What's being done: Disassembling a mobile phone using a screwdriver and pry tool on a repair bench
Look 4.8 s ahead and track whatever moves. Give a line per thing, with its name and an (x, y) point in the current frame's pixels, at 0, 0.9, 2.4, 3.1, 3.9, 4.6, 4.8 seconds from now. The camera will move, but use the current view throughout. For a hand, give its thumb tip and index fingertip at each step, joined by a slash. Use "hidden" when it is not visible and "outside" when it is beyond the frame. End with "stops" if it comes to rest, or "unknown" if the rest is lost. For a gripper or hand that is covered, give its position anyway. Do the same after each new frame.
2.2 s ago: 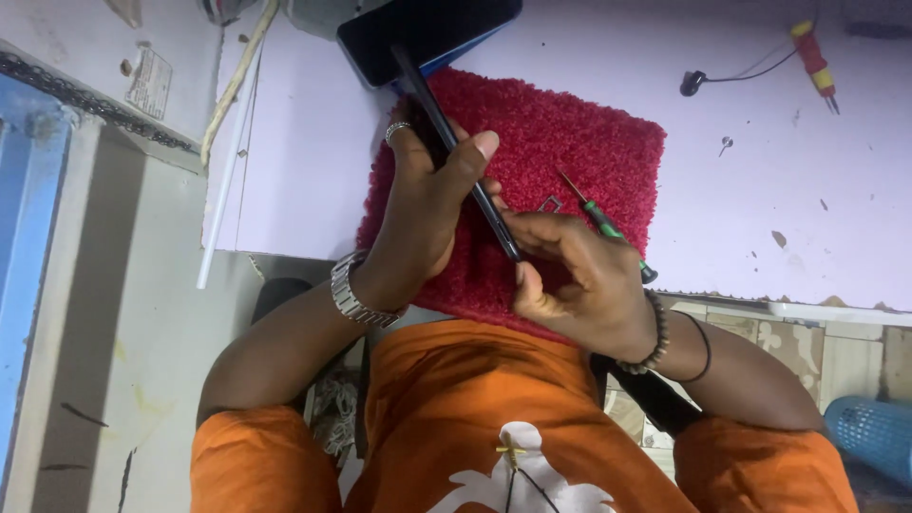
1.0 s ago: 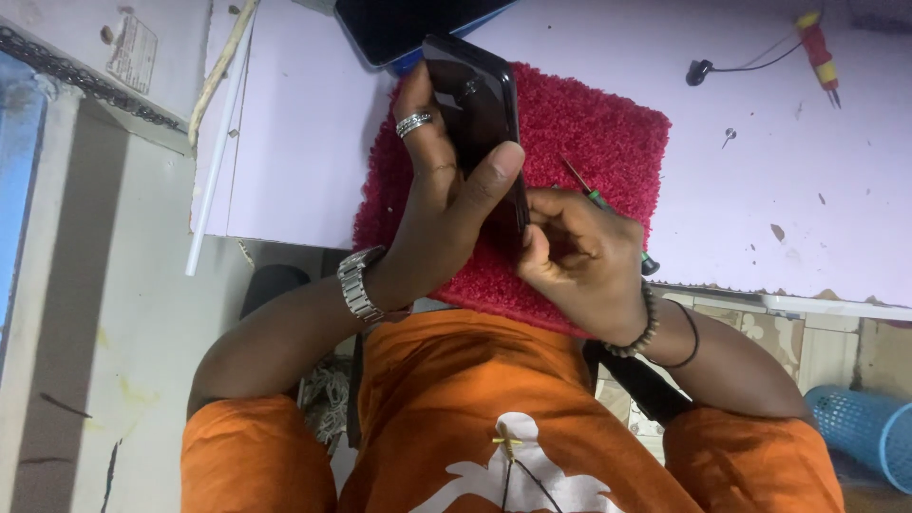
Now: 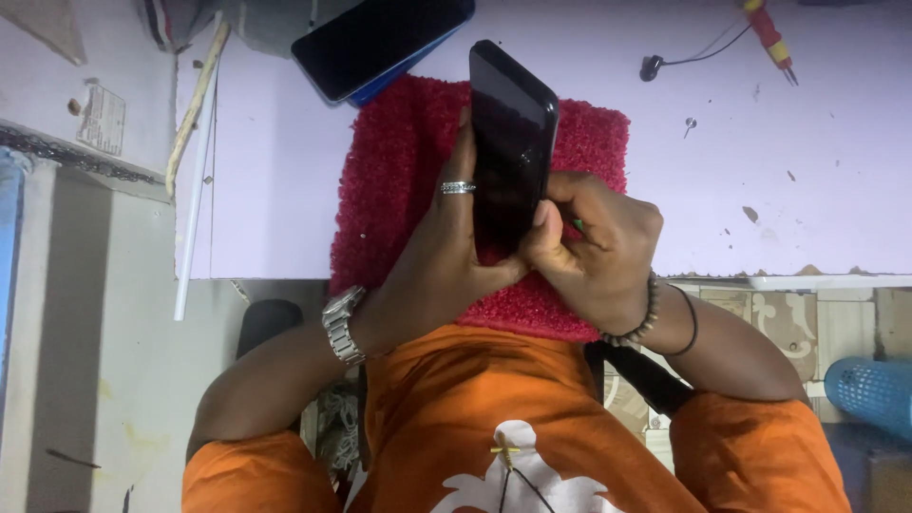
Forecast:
black smartphone body: (510, 143) (543, 175) (542, 163) (545, 172) (483, 151) (485, 143) (477, 141)
dark phone back cover: hidden hidden hidden (571, 179) (522, 164) (529, 180) (587, 183)
left hand: (541, 253)/(470, 113) (536, 251)/(489, 125) (533, 278)/(520, 117) (524, 280)/(526, 127) (493, 222)/(528, 149) (490, 223)/(502, 162) (473, 202)/(489, 125)
right hand: (546, 198)/(542, 198) (616, 232)/(598, 179) (574, 200)/(589, 75) (611, 168)/(596, 83) (575, 149)/(594, 68) (559, 171)/(603, 97) (691, 149)/(701, 117)

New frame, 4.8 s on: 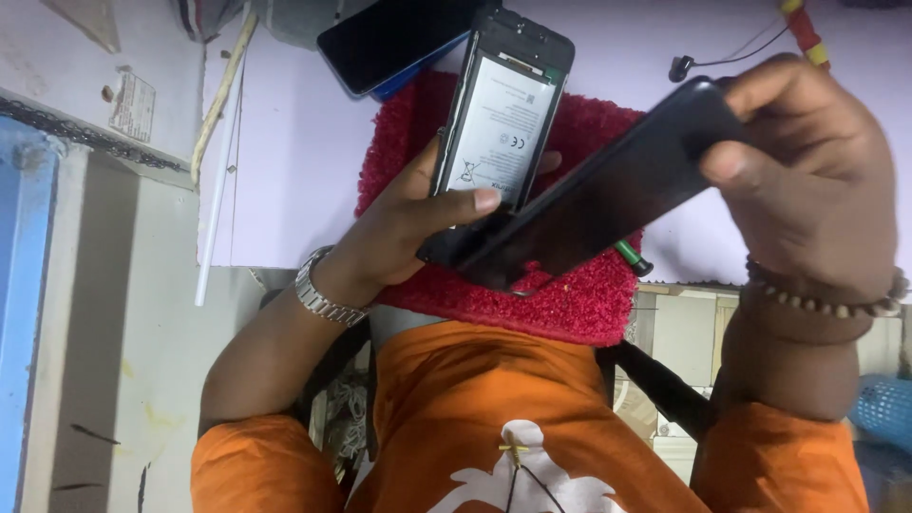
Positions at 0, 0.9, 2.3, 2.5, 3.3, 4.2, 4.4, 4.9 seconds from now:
black smartphone body: (496, 140) (443, 225) (452, 234) (462, 248) (479, 263) (486, 234) stops
dark phone back cover: (606, 185) (690, 115) (682, 112) stops
green and black screwdriver: (623, 249) (623, 249) (609, 219) (614, 211) (552, 193) (648, 117) (666, 144) hidden
left hand: (489, 201)/(509, 123) (464, 253)/(438, 196) (436, 312)/(503, 200) (470, 303)/(516, 194) (478, 315)/(480, 225) (503, 293)/(514, 239) (503, 275)/(515, 240) (506, 293)/(527, 239)
right hand: (717, 155)/(729, 122) (671, 211)/(681, 177) (625, 249)/(634, 220) (625, 240)/(632, 214) (550, 211)/(532, 200) (704, 169)/(730, 153) (713, 167)/(727, 161) (590, 237)/(579, 246)

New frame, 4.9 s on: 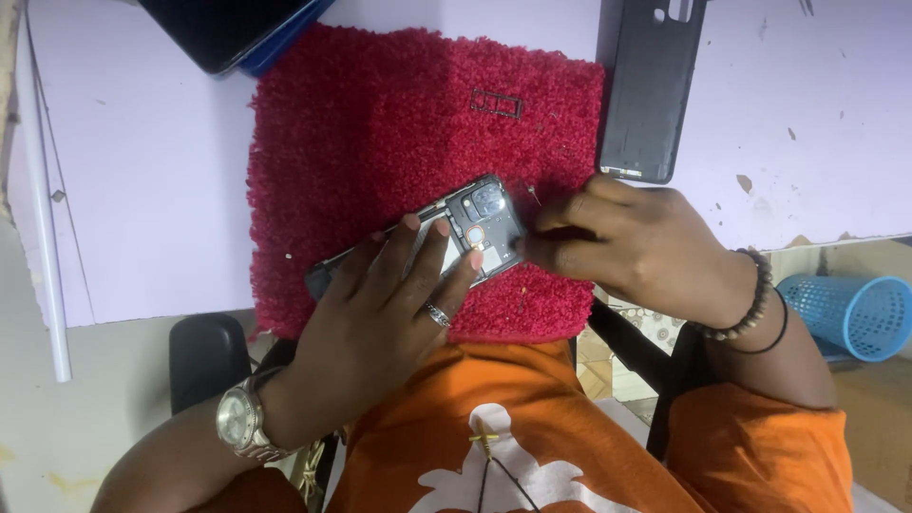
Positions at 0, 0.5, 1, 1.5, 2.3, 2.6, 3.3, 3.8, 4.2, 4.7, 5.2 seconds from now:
green and black screwdriver: hidden hidden hidden hidden hidden hidden (642, 246) (625, 248) (614, 244) (610, 255) (606, 265)
strip of black tape: (519, 245) (527, 247) (519, 251) (504, 250) (543, 154) (601, 11) (537, 53) stops
left hand: (457, 317)/(475, 255) (454, 314)/(473, 256) (450, 305)/(472, 259) (455, 317)/(471, 255) (449, 316)/(469, 263) (446, 309)/(469, 266) (444, 295)/(476, 270) (444, 296)/(470, 267) (449, 291)/(469, 267) (453, 292)/(476, 265) (451, 305)/(476, 269)
right hand: (549, 243)/(537, 257) (559, 259)/(551, 260) (551, 251)/(543, 265) (542, 225)/(532, 240) (590, 127)/(595, 137) outside/(691, 28) (665, 233)/(721, 213) (650, 236)/(682, 219) (626, 223)/(648, 225) (595, 308)/(587, 310) (593, 270)/(589, 248)

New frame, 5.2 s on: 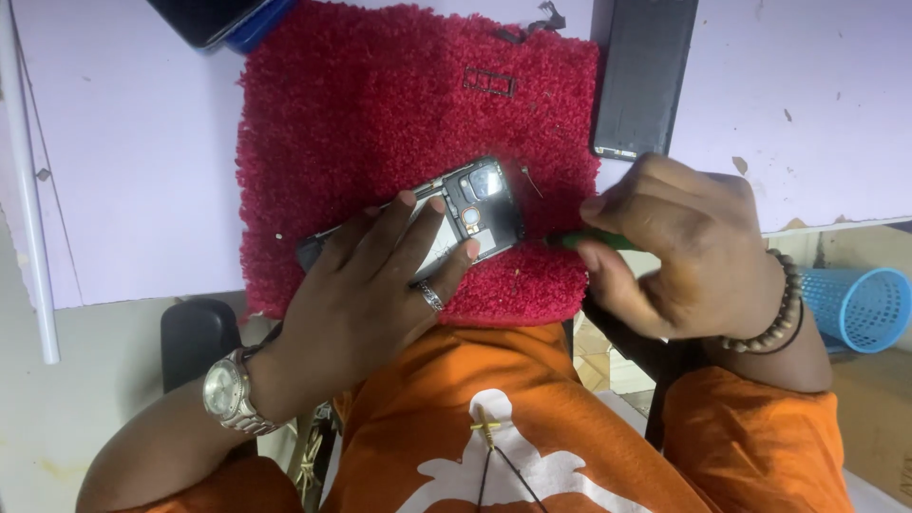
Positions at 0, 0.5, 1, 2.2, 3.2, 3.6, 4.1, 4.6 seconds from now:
black smartphone body: (413, 228) (414, 227) (416, 237) (416, 237) (412, 253) (411, 252) (411, 252) (416, 244)
dark phone back cover: (646, 60) (646, 60) (646, 60) (328, 158) (335, 166) stops
green and black screwdriver: (598, 239) (573, 245) hidden (604, 231) (632, 253) (601, 249) (591, 239) (573, 252)
left hand: (443, 285)/(468, 247) (440, 285)/(467, 246) (553, 50)/(530, 65) (303, 250)/(252, 160) (486, 251)/(478, 260) (284, 140)/(313, 97) (428, 270)/(415, 191) (442, 299)/(428, 257)
right hand: (585, 244)/(581, 224) (591, 256)/(585, 248) (551, 258)/(578, 255) (566, 271)/(593, 209) (621, 261)/(655, 202) (570, 254)/(585, 206) (562, 247)/(581, 194) (522, 277)/(558, 281)

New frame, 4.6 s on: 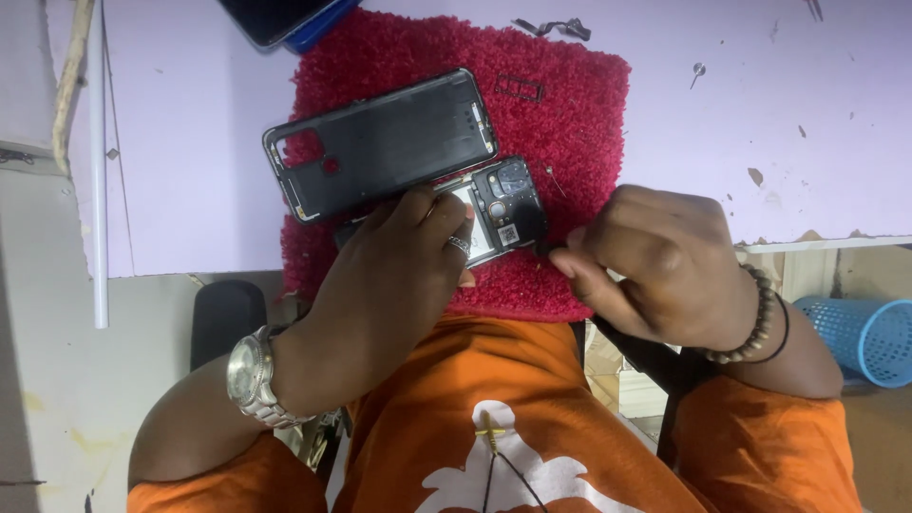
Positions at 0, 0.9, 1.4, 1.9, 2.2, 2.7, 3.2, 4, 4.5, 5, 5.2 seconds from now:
green and black screwdriver: (602, 231) (567, 252) (550, 252) (595, 251) (618, 247) (642, 192) (637, 190) (582, 226) (598, 223) (612, 219) (616, 217)
left hand: (469, 280)/(459, 239) (456, 269)/(444, 260) (468, 282)/(447, 261) (473, 282)/(460, 237) (480, 248)/(470, 230) (472, 231)/(443, 214) (478, 274)/(481, 211) (482, 275)/(480, 216) (479, 273)/(478, 224) stops
right hand: (551, 254)/(586, 261) (582, 270)/(576, 241) (595, 266)/(566, 253) (589, 262)/(586, 223) (622, 262)/(632, 240) (621, 194)/(631, 153) (616, 194)/(629, 144) (594, 219)/(581, 181) (616, 219)/(588, 188) (608, 215)/(595, 179) (586, 237)/(593, 161)

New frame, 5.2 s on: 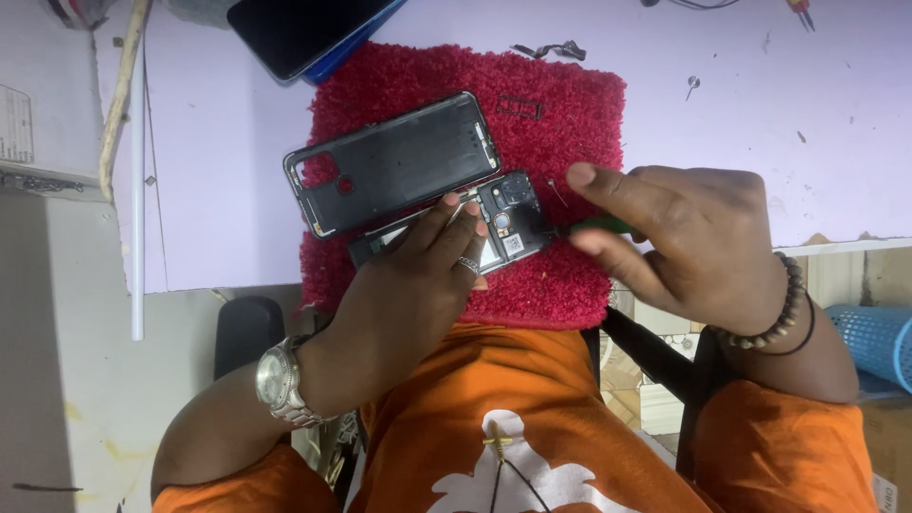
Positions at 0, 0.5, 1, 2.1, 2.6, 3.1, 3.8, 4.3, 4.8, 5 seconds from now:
green and black screwdriver: (604, 225) (618, 224) (636, 219) (630, 206) (582, 228) (581, 225) (615, 228) (634, 231) (622, 218) (600, 232)
left hand: (481, 286)/(480, 238) (491, 288)/(484, 231) (473, 249)/(478, 212) (513, 292)/(491, 232) (507, 283)/(487, 250) (504, 287)/(490, 239) (503, 288)/(489, 240) (505, 290)/(487, 242) (506, 288)/(490, 237) (506, 288)/(489, 246)
right hand: (577, 244)/(580, 174) (601, 232)/(606, 166) (652, 216)/(672, 156) (595, 206)/(601, 164) (593, 226)/(598, 210) (579, 235)/(596, 198) (598, 242)/(602, 195) (613, 226)/(607, 200) (606, 213)/(595, 188) (570, 258)/(602, 219)

